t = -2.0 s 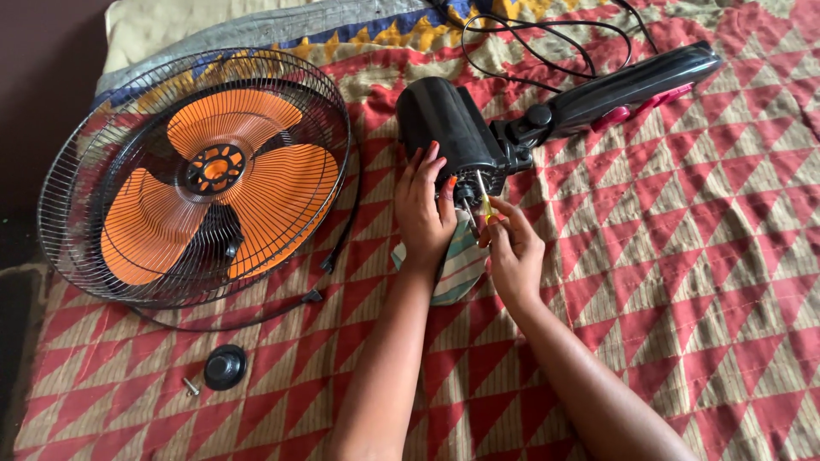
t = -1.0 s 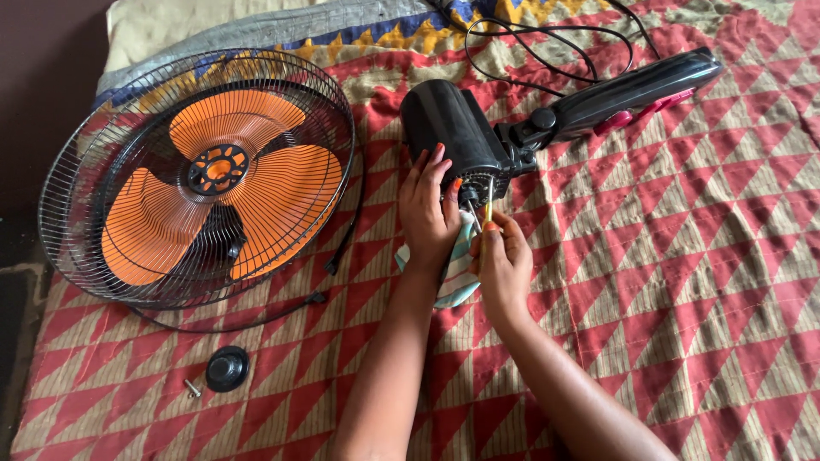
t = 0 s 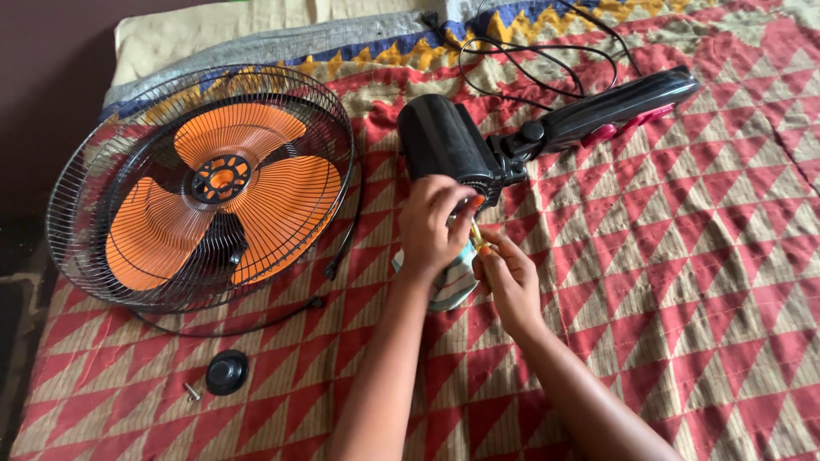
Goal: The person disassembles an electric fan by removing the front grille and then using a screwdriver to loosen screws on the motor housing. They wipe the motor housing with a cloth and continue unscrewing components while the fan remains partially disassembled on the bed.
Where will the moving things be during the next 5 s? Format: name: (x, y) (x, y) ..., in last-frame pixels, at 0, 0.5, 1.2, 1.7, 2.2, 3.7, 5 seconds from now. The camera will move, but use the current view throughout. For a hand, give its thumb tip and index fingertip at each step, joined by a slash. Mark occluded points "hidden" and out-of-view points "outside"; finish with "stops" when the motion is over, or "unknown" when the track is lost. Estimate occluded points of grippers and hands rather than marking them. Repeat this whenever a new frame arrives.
yellow-handled screwdriver: (477, 237) (479, 243) (502, 219) (513, 216) (483, 192) (501, 232) (493, 223)
left hand: (473, 200)/(466, 188) (452, 205)/(455, 207) (429, 175)/(417, 189) (435, 188)/(440, 176) stops
right hand: (488, 250)/(477, 232) (487, 255)/(481, 231) (508, 235)/(503, 211) (508, 230)/(494, 209) (497, 214)/(489, 196) (501, 247)/(502, 216) (497, 236)/(495, 214)

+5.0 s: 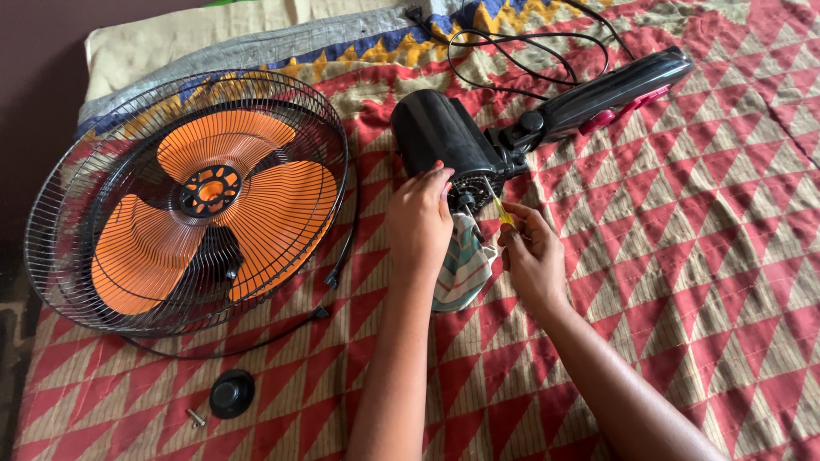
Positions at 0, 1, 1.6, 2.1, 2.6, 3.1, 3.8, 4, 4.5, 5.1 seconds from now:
yellow-handled screwdriver: (504, 216) (490, 218) (496, 217) (500, 219) (522, 214) (488, 235) (525, 219) (523, 216) (511, 197) (504, 214)
right hand: (509, 229)/(505, 207) (485, 229)/(489, 209) (495, 229)/(500, 208) (494, 236)/(501, 214) (514, 231)/(519, 212) (499, 246)/(490, 224) (521, 221)/(523, 198) (521, 223)/(521, 198) (522, 222)/(515, 198) (498, 222)/(495, 209)

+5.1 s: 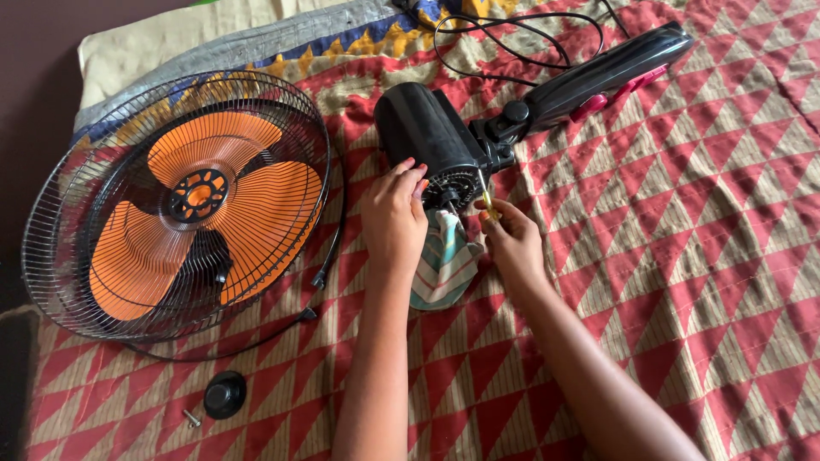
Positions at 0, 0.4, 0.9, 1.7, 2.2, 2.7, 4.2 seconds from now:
right hand: (485, 217)/(482, 203) (495, 210)/(486, 206) (493, 211)/(489, 203) (498, 205)/(494, 201) (496, 208)/(486, 206) stops

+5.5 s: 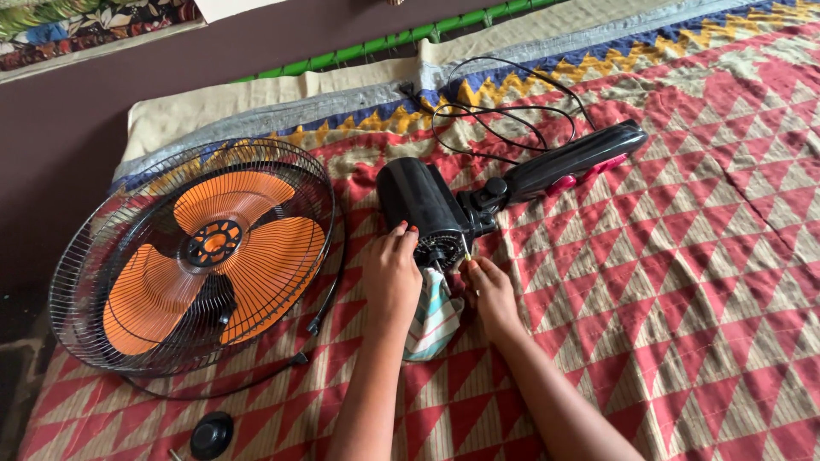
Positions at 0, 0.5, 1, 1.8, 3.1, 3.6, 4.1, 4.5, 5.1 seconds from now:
yellow-handled screwdriver: (468, 257) (494, 251) (496, 253) (480, 268) hidden (499, 261) (527, 285) (551, 304) (551, 304)
teal and white striped cloth: (433, 318) (433, 318) (433, 318) (433, 318) (433, 318) (433, 318) (433, 318) (417, 326) (450, 231)
left hand: (407, 243)/(411, 233) (421, 246)/(422, 228) (459, 230)/(462, 233) (437, 244)/(423, 215) (430, 244)/(419, 218) (429, 243)/(416, 215) (424, 243)/(417, 216) (409, 257)/(416, 221) (395, 246)/(396, 216)
right hand: (471, 265)/(465, 264) (492, 258)/(484, 252) (495, 263)/(484, 256) (478, 281)/(487, 244) (491, 261)/(492, 261) (500, 270)/(491, 263) (507, 296)/(500, 270) (438, 362)/(417, 315) (466, 255)/(456, 222)

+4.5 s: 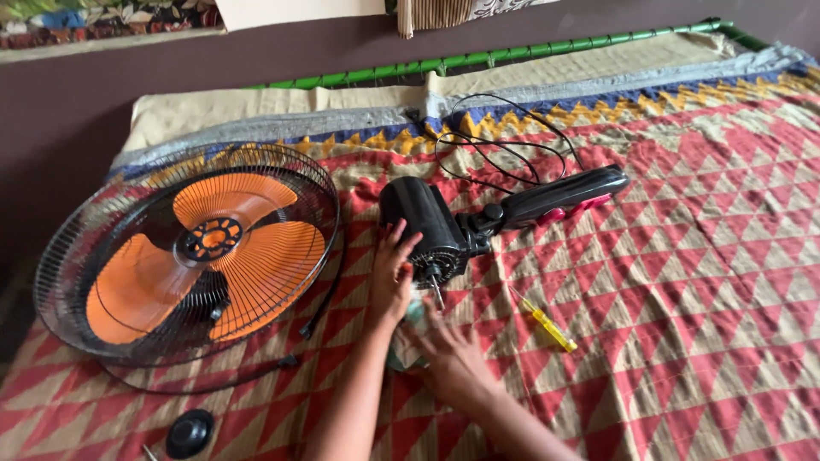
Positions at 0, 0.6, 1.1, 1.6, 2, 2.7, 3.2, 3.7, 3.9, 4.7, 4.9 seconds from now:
teal and white striped cloth: (410, 336) (450, 246) (462, 221) (421, 180) (389, 237) (443, 199) (461, 278) (453, 277) (451, 286) (497, 241) (490, 244)
black fan motor with stand: (477, 227) (476, 226) (466, 235) (463, 236) (474, 229) (464, 236) (477, 228) (474, 223) (477, 226) (483, 231) (484, 228)
left hand: (410, 267)/(418, 234) (396, 256)/(398, 228) (390, 254)/(376, 233) (371, 254)/(362, 241) (363, 258)/(373, 242) (386, 258)/(391, 235) (396, 254)/(388, 234) (393, 251)/(383, 226) (398, 252)/(384, 231) (451, 325)/(440, 284) (460, 327)/(447, 282)
right hand: (428, 372)/(412, 324) (463, 270)/(456, 237) (473, 238)/(469, 206) (429, 188)/(431, 180) (404, 254)/(383, 229) (451, 213)/(448, 198) (471, 300)/(461, 277) (446, 316)/(448, 272) (443, 320)/(438, 283) (497, 256)/(503, 236) (485, 254)/(490, 249)

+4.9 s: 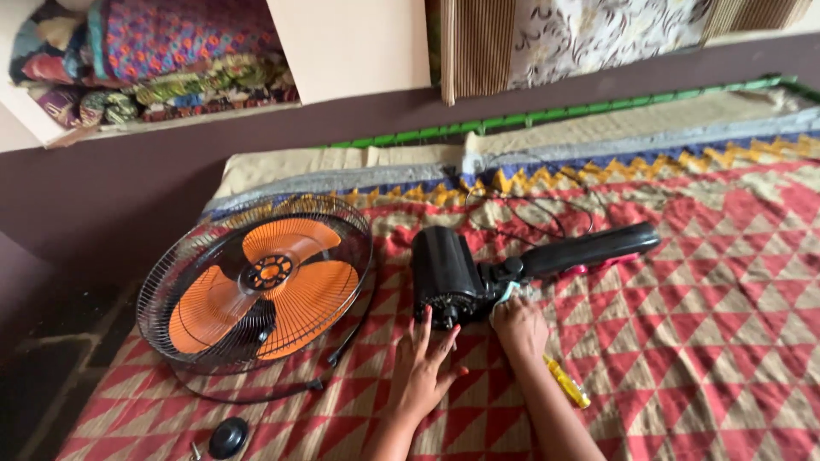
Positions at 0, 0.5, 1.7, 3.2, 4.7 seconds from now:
teal and white striped cloth: (510, 293) (512, 287) (507, 285) (457, 263) (426, 338)
black fan motor with stand: (496, 277) (491, 275) (495, 274) (504, 281) (483, 288)
left hand: (468, 371)/(458, 325) (468, 373)/(457, 323) (441, 355)/(449, 328) (437, 358)/(440, 344) (400, 341)/(415, 339)
right hand: (503, 303)/(510, 298) (507, 300)/(514, 284) (514, 294)/(512, 286) (468, 288)/(459, 279) (439, 353)/(439, 339)

